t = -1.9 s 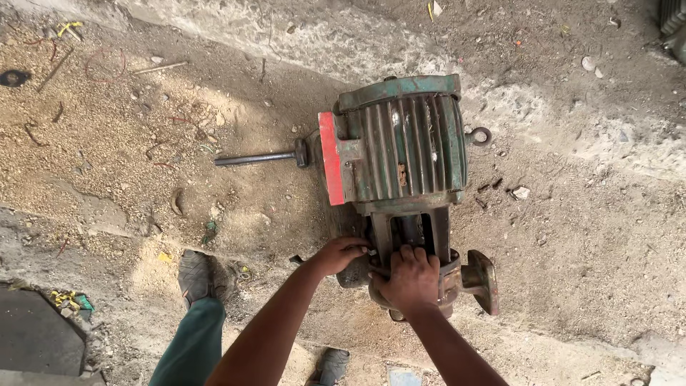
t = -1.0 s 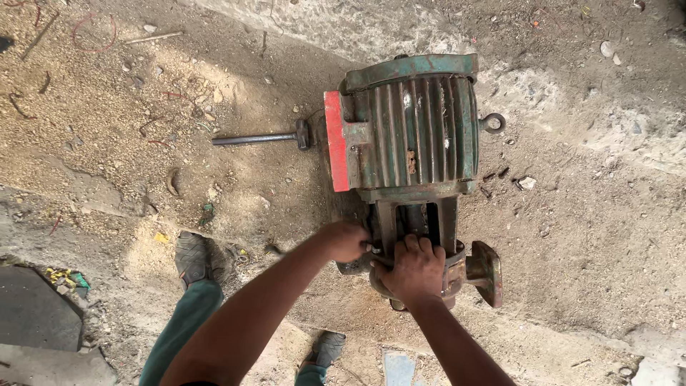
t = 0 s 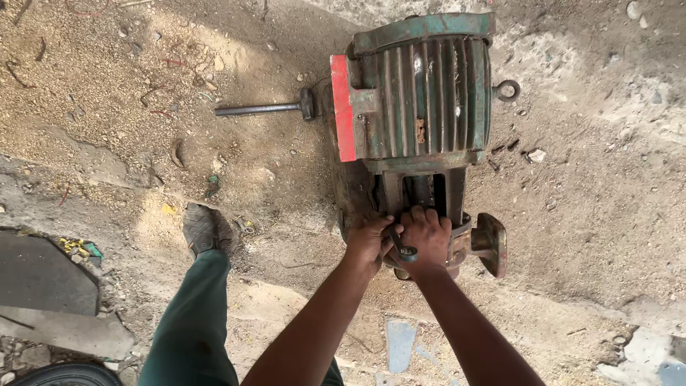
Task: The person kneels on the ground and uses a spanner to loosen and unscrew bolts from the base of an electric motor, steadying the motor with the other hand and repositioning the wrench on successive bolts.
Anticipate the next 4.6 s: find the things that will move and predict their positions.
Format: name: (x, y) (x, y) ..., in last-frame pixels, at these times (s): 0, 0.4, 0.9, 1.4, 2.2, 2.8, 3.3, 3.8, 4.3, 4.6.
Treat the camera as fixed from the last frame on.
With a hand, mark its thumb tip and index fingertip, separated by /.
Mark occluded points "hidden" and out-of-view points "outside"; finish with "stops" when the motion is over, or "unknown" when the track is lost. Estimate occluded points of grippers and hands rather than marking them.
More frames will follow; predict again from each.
metal ring spanner: (398, 240) (394, 235) (348, 204) (350, 199) (390, 225) (348, 197) (356, 194) (346, 193) (344, 192) (325, 211)
left hand: (389, 217)/(381, 214) (375, 190)/(374, 190) (355, 204)/(357, 205) (377, 199)/(370, 206) (388, 212)/(389, 213) (358, 195)/(365, 190) (373, 198)/(383, 196) (362, 205)/(372, 197) (365, 201)/(373, 197) (364, 208)/(365, 203)
right hand: (392, 237)/(407, 226) (386, 232)/(402, 220) (375, 229)/(401, 221) (372, 225)/(395, 217) (383, 231)/(408, 214) (375, 228)/(401, 217) (378, 221)/(402, 212) stops

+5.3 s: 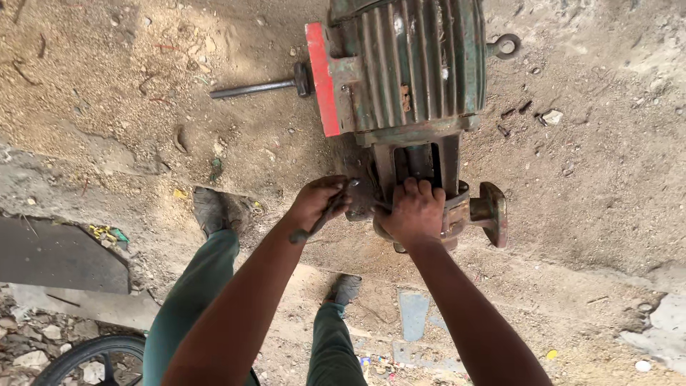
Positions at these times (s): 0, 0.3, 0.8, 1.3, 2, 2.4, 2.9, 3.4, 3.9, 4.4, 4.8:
metal ring spanner: (327, 212) (341, 182) (347, 176) (348, 176) (340, 231) (359, 216) (331, 179) (339, 178) (318, 199) (368, 214) (348, 206)
left hand: (337, 186)/(347, 178) (339, 178)/(350, 170) (373, 175)/(365, 182) (377, 176)/(369, 184) (371, 204)/(365, 206) (352, 180)/(363, 178) (356, 179)/(357, 183) (361, 177)/(365, 182) (342, 194)/(354, 184) (369, 195)/(367, 201) (351, 191)/(359, 189)
right hand: (374, 210)/(402, 199) (376, 211)/(402, 201) (372, 208)/(397, 198) (369, 209)/(395, 197) (373, 212)/(396, 203) (363, 208)/(394, 202) (364, 210)/(391, 199) (365, 209)/(390, 200) (364, 212)/(390, 201) (375, 206)/(391, 200) (365, 205)/(385, 200)

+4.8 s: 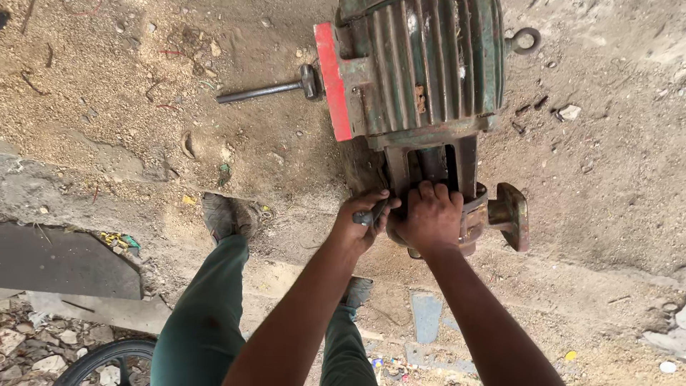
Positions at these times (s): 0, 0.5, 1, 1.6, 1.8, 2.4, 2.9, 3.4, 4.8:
metal ring spanner: (376, 210) (374, 230) (342, 187) (357, 178) (356, 178) (325, 199) (388, 216) (335, 178) (341, 176)
left hand: (379, 195)/(386, 192) (367, 194)/(373, 192) (367, 177)/(359, 191) (385, 176)/(366, 188) (382, 176)/(362, 188) (362, 193)/(358, 197) (386, 200)/(389, 195) (342, 167)/(350, 175) (370, 181)/(367, 176)
right hand: (394, 209)/(415, 204) (388, 213)/(414, 203) (387, 209)/(414, 199) (381, 208)/(409, 202) (378, 207)/(406, 201) (373, 212)/(405, 201) stops

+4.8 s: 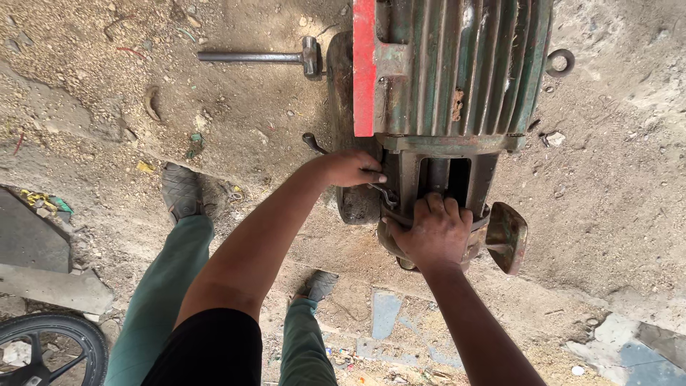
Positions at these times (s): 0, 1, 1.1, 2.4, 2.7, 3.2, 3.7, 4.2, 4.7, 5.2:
metal ring spanner: (352, 172) (348, 213) (344, 229) (353, 185) (347, 181) (398, 229) (345, 209) (348, 187) (354, 180) (347, 178)
left hand: (384, 182)/(378, 175) (379, 220)/(358, 203) (385, 213)/(371, 217) (382, 188)/(374, 195) (378, 187)/(370, 192) (389, 209)/(386, 205) (354, 184)/(362, 176) (375, 184)/(363, 196) (382, 184)/(363, 191) (379, 184)/(348, 189)

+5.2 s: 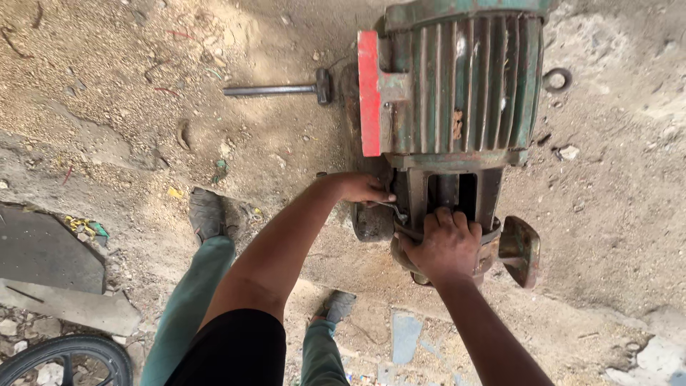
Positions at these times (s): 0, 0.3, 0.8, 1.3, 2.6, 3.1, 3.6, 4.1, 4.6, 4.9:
metal ring spanner: (366, 195) (364, 190) (354, 222) (424, 248) (369, 214) (356, 193) (372, 195) (361, 198) (346, 229) (392, 263)
left hand: (397, 201)/(367, 206) (400, 199)/(365, 203) (395, 212)/(383, 225) (412, 227)/(413, 225) (364, 187)/(364, 175) (373, 187)/(370, 192) (403, 196)/(382, 196) (395, 198)/(372, 203) (392, 222)/(382, 242) (388, 211)/(397, 222)
right hand: (401, 237)/(432, 230) (402, 236)/(433, 229) (401, 233)/(433, 227) (422, 234)/(431, 226) (401, 237)/(430, 232) stops

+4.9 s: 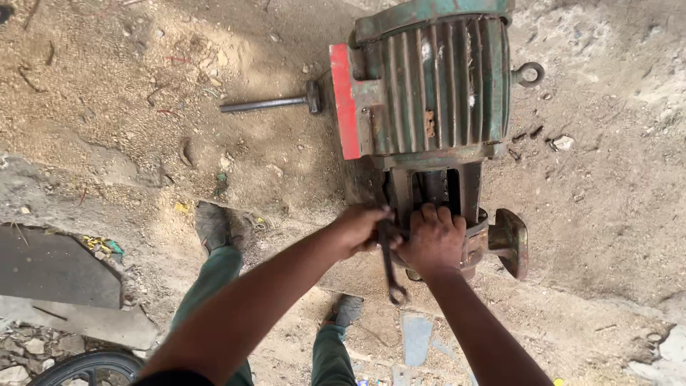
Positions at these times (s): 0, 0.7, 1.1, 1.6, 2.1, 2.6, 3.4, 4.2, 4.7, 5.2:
metal ring spanner: (388, 261) (350, 201) (352, 206) (351, 203) (345, 207) (347, 210) (400, 251) (395, 240) (350, 206) (354, 198)
left hand: (381, 211)/(391, 221) (378, 199)/(371, 207) (380, 200)/(356, 211) (382, 201)/(358, 214) (380, 207)/(364, 216) (382, 208)/(359, 221) (390, 230)/(395, 237) (387, 216)/(389, 222) (352, 198)/(350, 214) (377, 198)/(359, 209)
right hand: (395, 234)/(420, 228) (390, 236)/(419, 228) (391, 236)/(419, 227) (391, 235)/(418, 227) (391, 235)/(419, 225) (390, 236)/(418, 226) (412, 244)/(417, 227) (401, 239)/(416, 228) (388, 235)/(416, 225) (386, 234)/(415, 227)

